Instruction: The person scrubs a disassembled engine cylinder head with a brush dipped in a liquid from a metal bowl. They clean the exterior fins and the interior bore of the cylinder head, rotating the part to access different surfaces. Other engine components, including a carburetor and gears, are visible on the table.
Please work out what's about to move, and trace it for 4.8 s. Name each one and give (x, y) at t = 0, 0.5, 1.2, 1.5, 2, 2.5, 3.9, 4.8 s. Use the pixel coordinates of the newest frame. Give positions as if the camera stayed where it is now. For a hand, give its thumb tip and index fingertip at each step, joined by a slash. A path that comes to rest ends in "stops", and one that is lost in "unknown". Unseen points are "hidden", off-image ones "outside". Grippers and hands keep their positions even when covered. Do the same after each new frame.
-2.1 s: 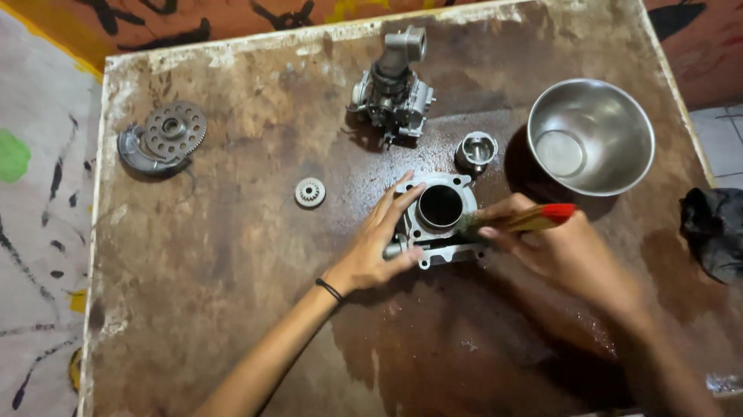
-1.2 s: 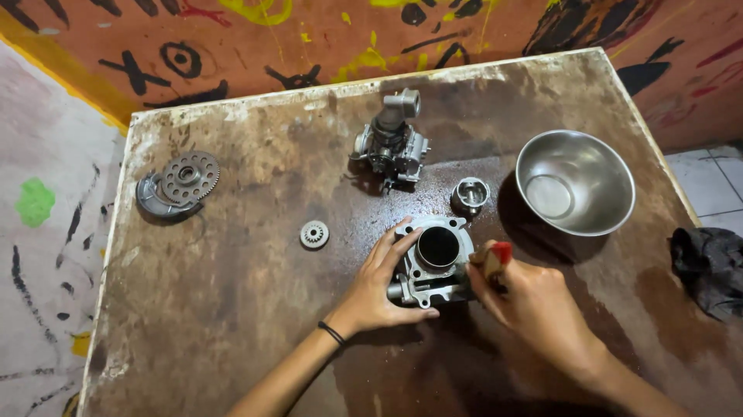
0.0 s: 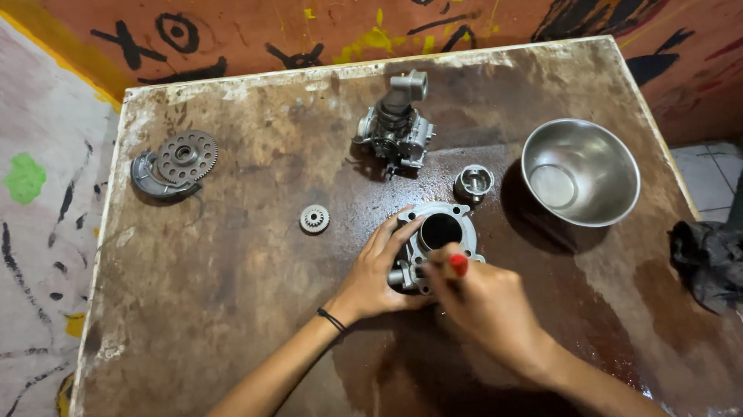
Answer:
wooden brush with red tip: (449, 266) (454, 274) (459, 280) (470, 269) (420, 269) (424, 290) (454, 263) (461, 272)
left hand: (427, 300)/(418, 220) (432, 302)/(418, 220) (429, 303)/(418, 220) (433, 302)/(422, 220) (430, 301)/(420, 220) (428, 297)/(418, 217) (403, 268)/(393, 277) (403, 267)/(392, 273)
right hand: (430, 271)/(440, 264) (440, 276)/(451, 271) (441, 286)/(447, 271) (450, 278)/(460, 267) (417, 281)/(426, 265) (421, 300)/(416, 277) (442, 281)/(445, 265) (441, 288)/(447, 268)

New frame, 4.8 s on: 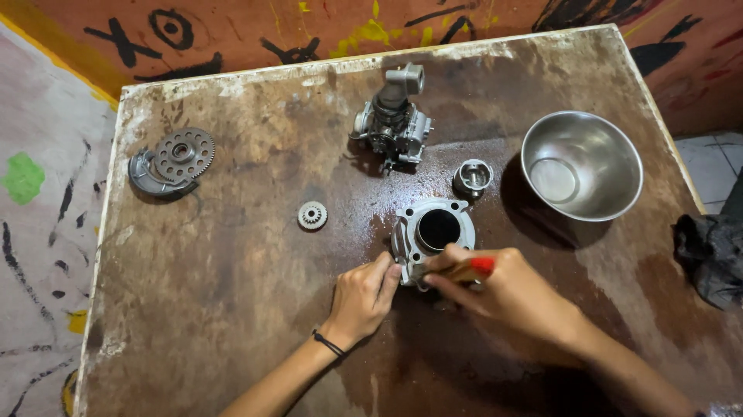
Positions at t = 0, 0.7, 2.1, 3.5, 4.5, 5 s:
wooden brush with red tip: (455, 271) (466, 268) (473, 258) (515, 243) (524, 192) (533, 209)
left hand: (398, 266)/(388, 271) (426, 293)/(392, 275) (399, 266)/(389, 275) stops
right hand: (435, 287)/(440, 267) (444, 278)/(453, 267) (463, 275)/(469, 261) (484, 255)/(487, 242) (492, 221)/(479, 210) (502, 246)/(486, 220)

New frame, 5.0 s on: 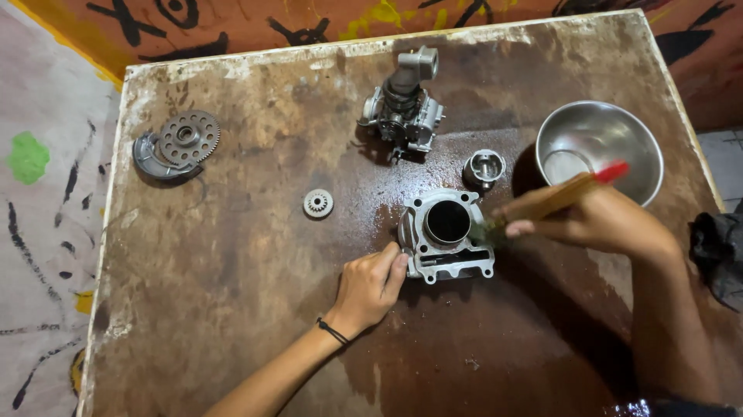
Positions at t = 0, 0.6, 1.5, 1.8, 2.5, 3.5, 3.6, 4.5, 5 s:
wooden brush with red tip: (548, 203) (555, 207) (548, 198) (547, 199) (552, 206) (547, 206) (552, 215) (560, 212) (540, 236)
right hand: (513, 240)/(497, 213) (504, 235)/(497, 215) (501, 222)/(486, 200) (502, 219)/(489, 195) (512, 240)/(494, 220) (504, 225)/(491, 202) (507, 248)/(493, 225) (518, 240)/(507, 218) (488, 259)/(493, 232)

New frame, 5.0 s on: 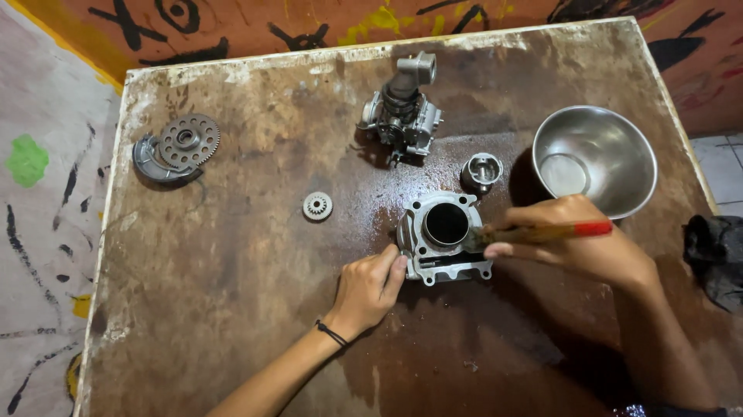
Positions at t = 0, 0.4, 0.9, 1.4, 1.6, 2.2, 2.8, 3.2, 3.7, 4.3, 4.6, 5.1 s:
wooden brush with red tip: (537, 234) (513, 251) (510, 249) (501, 248) (508, 235) (502, 236) (506, 242) (459, 257) (432, 252) (446, 253) (474, 257) (443, 244)
right hand: (486, 257)/(492, 231) (488, 272)/(476, 239) (481, 269)/(478, 236) (479, 267)/(483, 249) (481, 252)/(492, 237) (476, 240)/(485, 230) (479, 241)/(485, 234) (436, 259)/(441, 252) (411, 255)/(419, 246) (422, 252)/(425, 247) (446, 253)/(447, 246) (418, 247)/(424, 237)

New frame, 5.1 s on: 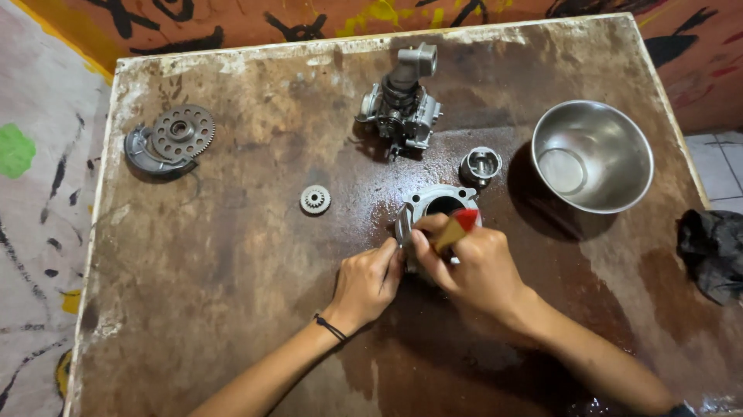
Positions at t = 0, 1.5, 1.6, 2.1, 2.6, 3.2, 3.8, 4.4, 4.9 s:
wooden brush with red tip: (442, 236) (392, 174) (405, 157) (399, 182) (433, 219) (433, 197) (433, 176) (421, 168) (415, 193)
right hand: (418, 239)/(423, 229) (387, 194)/(395, 191) (393, 172)/(404, 173) (395, 201)/(400, 192) (412, 219)/(414, 217) (413, 201)/(419, 204) (413, 179)/(413, 178) (402, 178)/(405, 173) (403, 216)/(393, 195)

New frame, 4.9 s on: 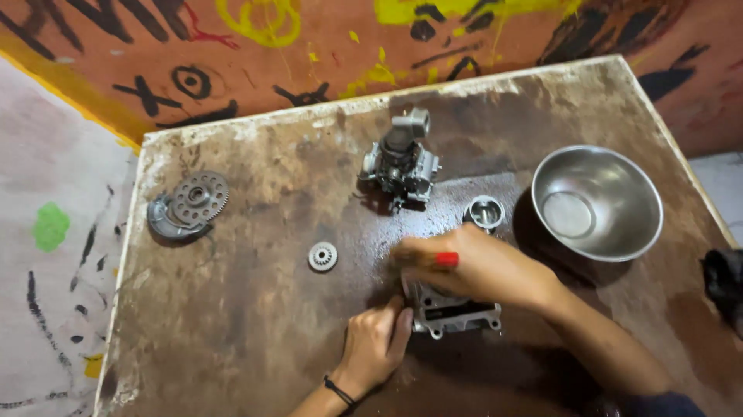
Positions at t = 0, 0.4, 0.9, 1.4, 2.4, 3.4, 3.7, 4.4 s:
wooden brush with red tip: (420, 258) (422, 250) (413, 261) (418, 250) (446, 206) (452, 210) (459, 204) (437, 214)
left hand: (408, 312)/(401, 308) (409, 310)/(400, 317) (410, 312)/(405, 304) (411, 312)/(402, 314) (409, 309)/(398, 322) (427, 323)/(405, 322) stops
right hand: (409, 281)/(399, 260) (415, 272)/(398, 261) (410, 288)/(410, 278) (399, 268)/(402, 252) (436, 228)/(452, 218) (439, 229)/(453, 220) (447, 225)/(452, 212) (417, 234)/(417, 220)

